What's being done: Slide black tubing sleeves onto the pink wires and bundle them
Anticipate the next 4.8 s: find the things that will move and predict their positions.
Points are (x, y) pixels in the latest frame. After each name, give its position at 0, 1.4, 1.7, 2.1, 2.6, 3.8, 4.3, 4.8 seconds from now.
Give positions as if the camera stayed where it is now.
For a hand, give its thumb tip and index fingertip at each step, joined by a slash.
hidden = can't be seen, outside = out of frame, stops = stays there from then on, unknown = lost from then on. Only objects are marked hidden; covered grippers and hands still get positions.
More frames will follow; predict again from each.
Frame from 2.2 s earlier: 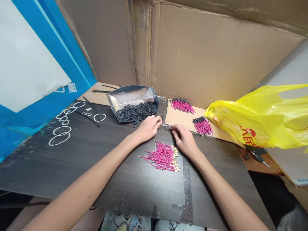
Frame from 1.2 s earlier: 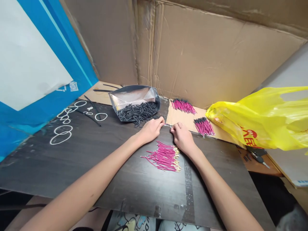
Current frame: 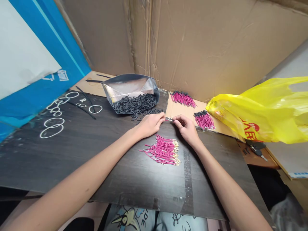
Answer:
pink wire with metal tip: hidden hidden hidden hidden hidden hidden (168, 138) (162, 126)
left hand: (164, 120)/(164, 122) (169, 125)/(167, 126) (169, 124)/(168, 125) (152, 107)/(153, 109) (156, 117)/(158, 118) (166, 133)/(165, 133) (168, 144)/(165, 143) (170, 129)/(166, 130)

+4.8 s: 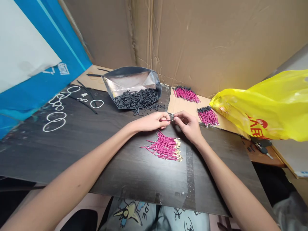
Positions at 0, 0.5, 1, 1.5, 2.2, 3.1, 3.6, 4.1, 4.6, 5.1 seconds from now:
short black tubing sleeve: (171, 120) (166, 116) (170, 117) (169, 117) (171, 119) (172, 118) (171, 116) (172, 108) (167, 107) hidden
pink wire with metal tip: (164, 121) (161, 117) hidden hidden hidden hidden (161, 123) (168, 115) (166, 116) (168, 114)
left hand: (171, 124)/(167, 125) (171, 119)/(165, 122) (171, 121)/(165, 123) (171, 120)/(165, 124) (166, 120)/(168, 124) (170, 122)/(169, 128) (170, 121)/(168, 125) (174, 112)/(176, 116) (171, 112)/(174, 116) (170, 109)/(172, 112)
right hand: (174, 119)/(173, 119) (174, 120)/(173, 119) (174, 121)/(171, 120) (173, 121)/(171, 120) (174, 120)/(172, 119) (173, 119)/(173, 119) (171, 122)/(171, 118) (167, 120)/(166, 124) (166, 120)/(163, 126) (170, 120)/(168, 119)

